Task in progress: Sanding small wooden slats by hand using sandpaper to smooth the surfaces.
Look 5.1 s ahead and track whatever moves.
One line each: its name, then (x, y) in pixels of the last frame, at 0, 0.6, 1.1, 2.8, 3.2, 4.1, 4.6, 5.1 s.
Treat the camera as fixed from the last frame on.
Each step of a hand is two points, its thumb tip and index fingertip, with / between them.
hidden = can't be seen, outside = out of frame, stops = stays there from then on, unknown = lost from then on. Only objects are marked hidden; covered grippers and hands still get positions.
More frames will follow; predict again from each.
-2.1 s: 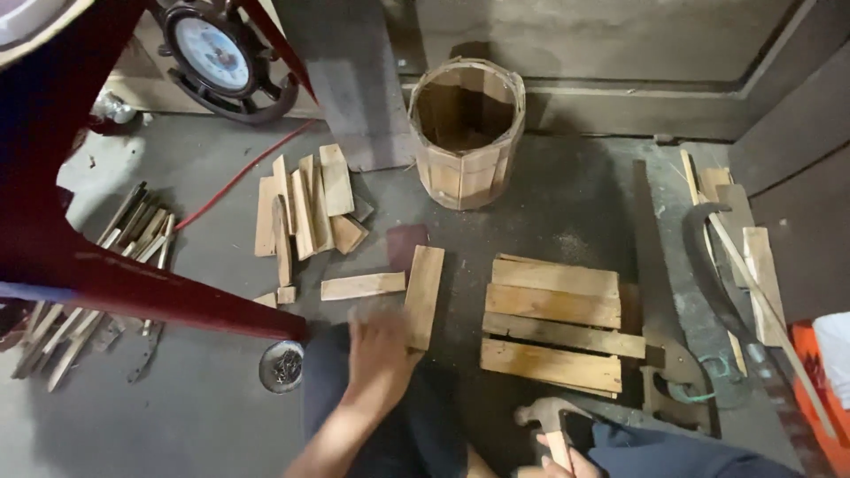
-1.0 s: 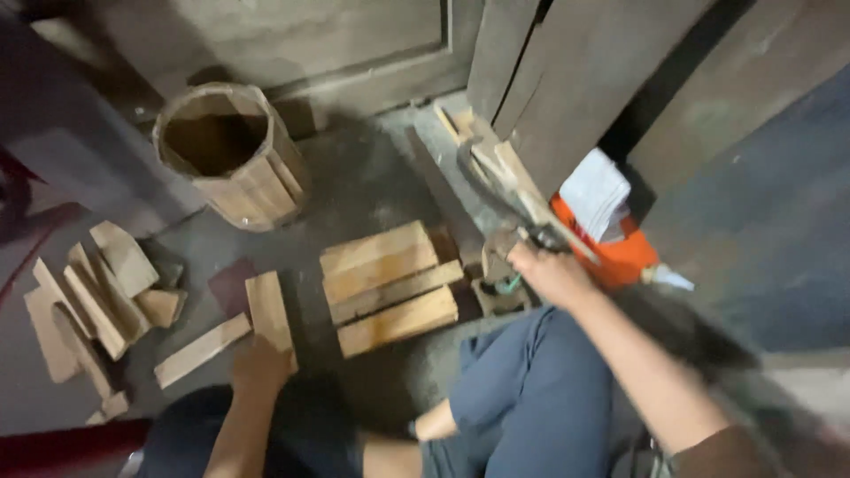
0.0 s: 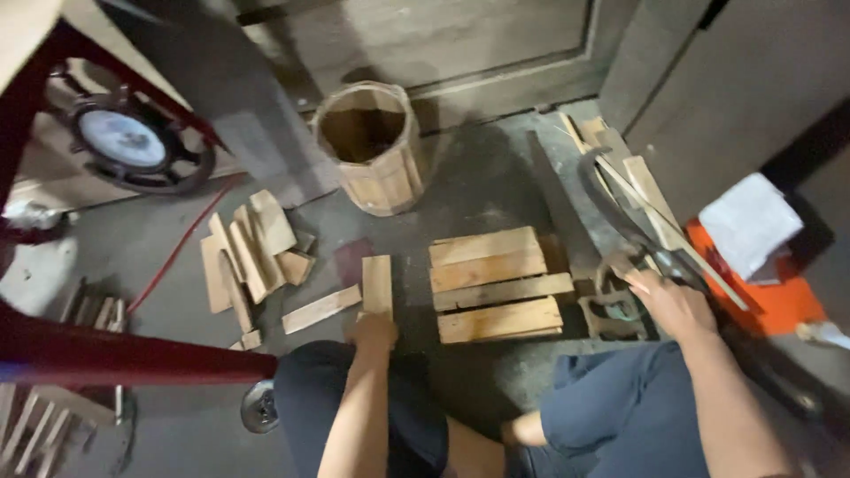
claw hammer with wooden handle: (637, 280) (635, 291) (640, 294) (629, 297) stops
wide wooden slat: (377, 295) (437, 298) (472, 294) (458, 301) stops
maroon sandpaper sheet: (353, 262) (353, 262) (353, 262) (353, 262) (353, 262) (330, 256) (506, 337) (532, 344)
left hand: (386, 325)/(379, 323) (441, 345)/(416, 329) (467, 333)/(429, 314) (395, 387)/(365, 320) (308, 325)/(300, 313) (328, 267)/(313, 267) (498, 348)/(496, 348) (467, 336)/(433, 314)
right hand: (635, 290)/(646, 281) (635, 304)/(654, 291) (653, 293)/(670, 288) (503, 434)/(496, 402) (510, 445)/(497, 425) (504, 445)/(498, 422) (538, 362)/(520, 345) (546, 361)/(535, 337)

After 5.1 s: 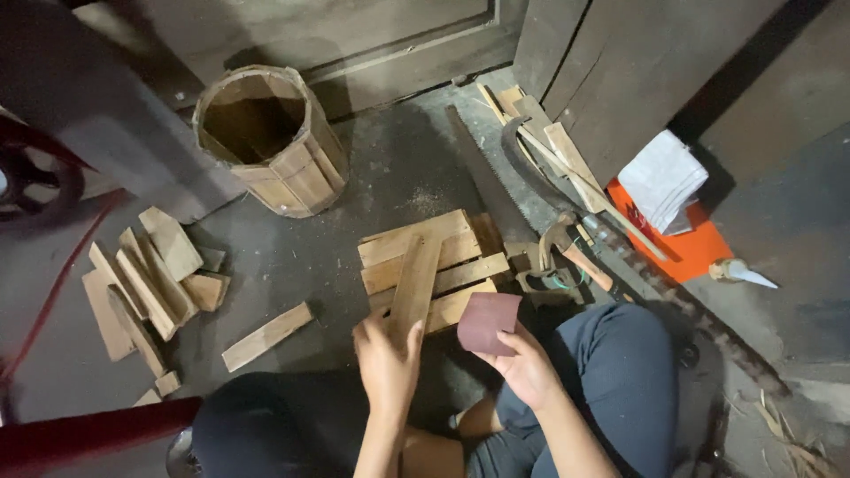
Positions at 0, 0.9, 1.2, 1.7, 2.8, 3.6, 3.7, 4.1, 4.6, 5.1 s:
wide wooden slat: (413, 289) (409, 287) (412, 287) (431, 304) (436, 339) (450, 379) (449, 375) (453, 378) (451, 371) (402, 354)
maroon sandpaper sheet: (489, 324) (526, 256) (542, 238) (534, 291) (482, 305) (490, 302) (474, 304) (473, 307) (469, 307) (507, 315)
left hand: (422, 328)/(384, 312) (430, 321)/(384, 297) (428, 318)/(387, 295) (441, 347)/(409, 318) (442, 360)/(426, 340) (433, 367)/(448, 344) (433, 362)/(451, 344) (439, 361)/(460, 346) (441, 358)/(463, 344) (374, 342)/(411, 330)
right hand: (504, 339)/(491, 316) (553, 274)/(529, 239) (573, 253)/(545, 212) (569, 313)/(527, 264) (500, 312)/(481, 297) (488, 314)/(483, 285) (468, 319)/(463, 279) (462, 321)/(453, 281) (463, 324)/(458, 284) (522, 324)/(507, 314)

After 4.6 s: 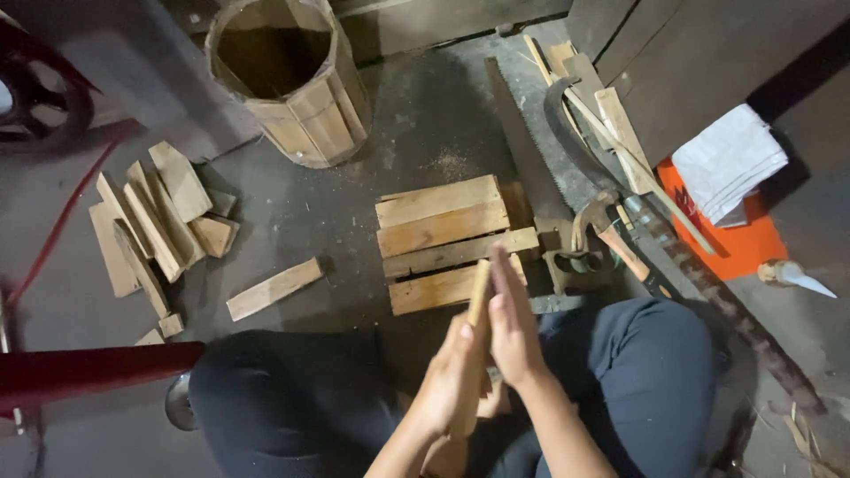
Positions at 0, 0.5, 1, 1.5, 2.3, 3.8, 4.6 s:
wide wooden slat: (473, 347) (423, 323) (395, 295) (439, 377) (470, 342) (474, 334) (445, 318)
maroon sandpaper sheet: (503, 281) (540, 293) (490, 321) (521, 312) (487, 267) (489, 258) (483, 317)
left hand: (464, 332)/(487, 319) (393, 308)/(432, 299) (392, 310)/(396, 279) (374, 370)/(438, 359) (465, 390)/(464, 342) (471, 388)/(468, 337) (459, 382)/(458, 327)
right hand: (491, 298)/(489, 255) (550, 304)/(533, 292) (500, 319)/(475, 309) (510, 312)/(498, 295) (483, 285)/(473, 241) (494, 284)/(477, 259) (493, 293)/(470, 288)

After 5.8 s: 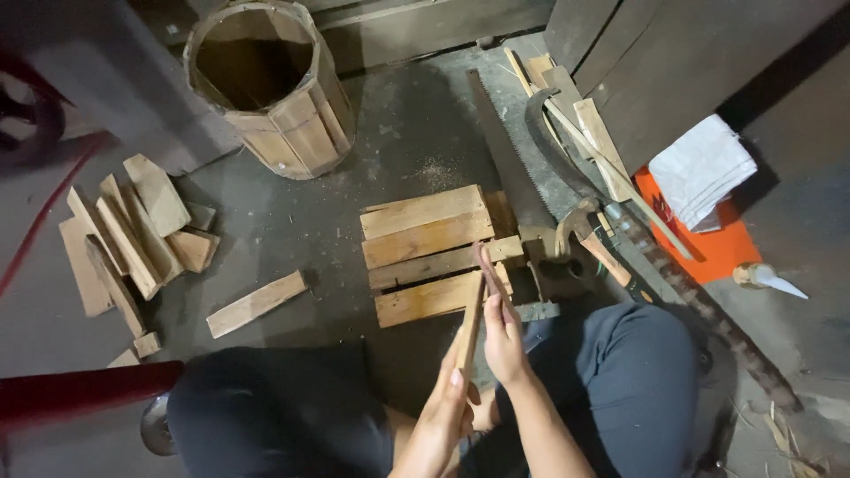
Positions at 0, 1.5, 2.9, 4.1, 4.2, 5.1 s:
left hand: (457, 368)/(465, 334) (474, 391)/(484, 353) (459, 376)/(474, 344) (456, 382)/(473, 347) (452, 377)/(466, 343) (455, 384)/(451, 344)

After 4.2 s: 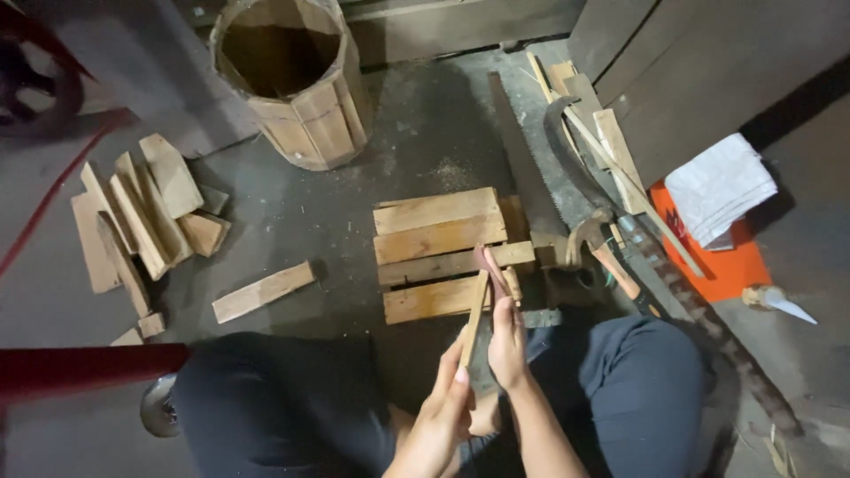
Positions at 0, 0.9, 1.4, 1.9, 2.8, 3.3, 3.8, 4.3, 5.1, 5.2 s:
wide wooden slat: (470, 339) (475, 337) (466, 329) (465, 354) (488, 354) (480, 358) (481, 351) (488, 352) (482, 357) (480, 357)
maroon sandpaper sheet: (495, 274) (496, 269) (452, 295) (462, 285) (503, 285) (498, 293) (499, 297) (507, 299) (498, 301) (491, 308)
left hand: (465, 375)/(478, 342) (466, 383)/(463, 342) (481, 384)/(443, 324) (428, 356)/(483, 360) (474, 386)/(487, 359) (471, 397)/(464, 355) (465, 391)/(470, 361) (462, 382)/(480, 361) (458, 393)/(470, 364) (455, 385)/(473, 368)
right hand: (513, 297)/(484, 258) (524, 301)/(493, 261) (505, 291)/(474, 269) (522, 287)/(489, 259) (524, 296)/(480, 273) (543, 296)/(490, 294) (529, 300)/(487, 305) (537, 300)/(495, 303) (529, 296)/(483, 297) (528, 297)/(485, 304)

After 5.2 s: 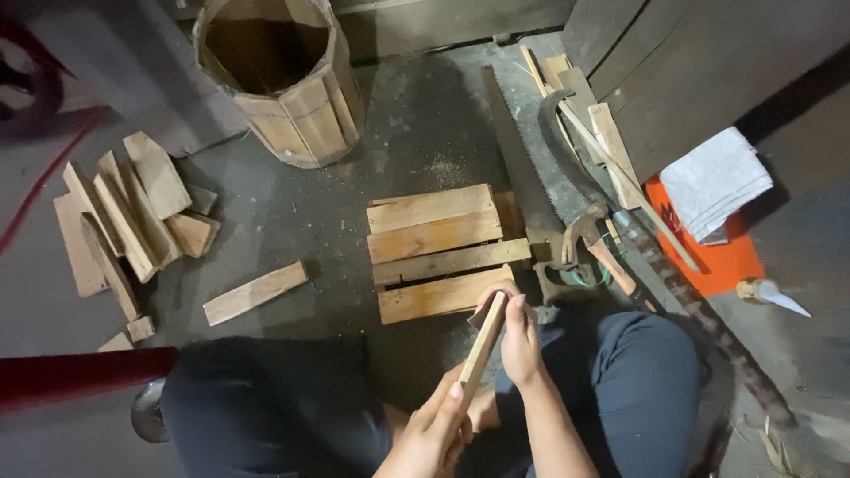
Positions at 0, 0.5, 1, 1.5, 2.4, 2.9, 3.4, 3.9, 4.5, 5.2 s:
wide wooden slat: (478, 356) (428, 353) (472, 375) (434, 251) (432, 264) (422, 255) (303, 245) stops
narrow wooden slat: (255, 292) (255, 292) (255, 292) (255, 292) (255, 292) (255, 292) (255, 292) (264, 297) (353, 286) (504, 296)
maroon sandpaper sheet: (487, 307) (558, 280) (501, 303) (556, 286) (515, 294) (500, 293) (463, 273) (465, 273) (465, 273) (460, 268)
left hand: (453, 385)/(471, 367) (409, 361)/(428, 360) (442, 374)/(484, 393) (446, 275)/(410, 245) (330, 277)/(313, 267) (439, 276)/(415, 234) (329, 251)/(295, 230) (278, 306)/(266, 277) (353, 283)/(336, 280) (441, 269)/(424, 250)
right hand: (525, 294)/(482, 303) (606, 293)/(571, 273) (548, 301)/(495, 293) (606, 300)/(573, 290) (551, 284)/(540, 271) (530, 289)/(542, 269) (474, 276)/(485, 250) (509, 280)/(515, 263) (473, 316)/(490, 274) (518, 327)/(509, 304)

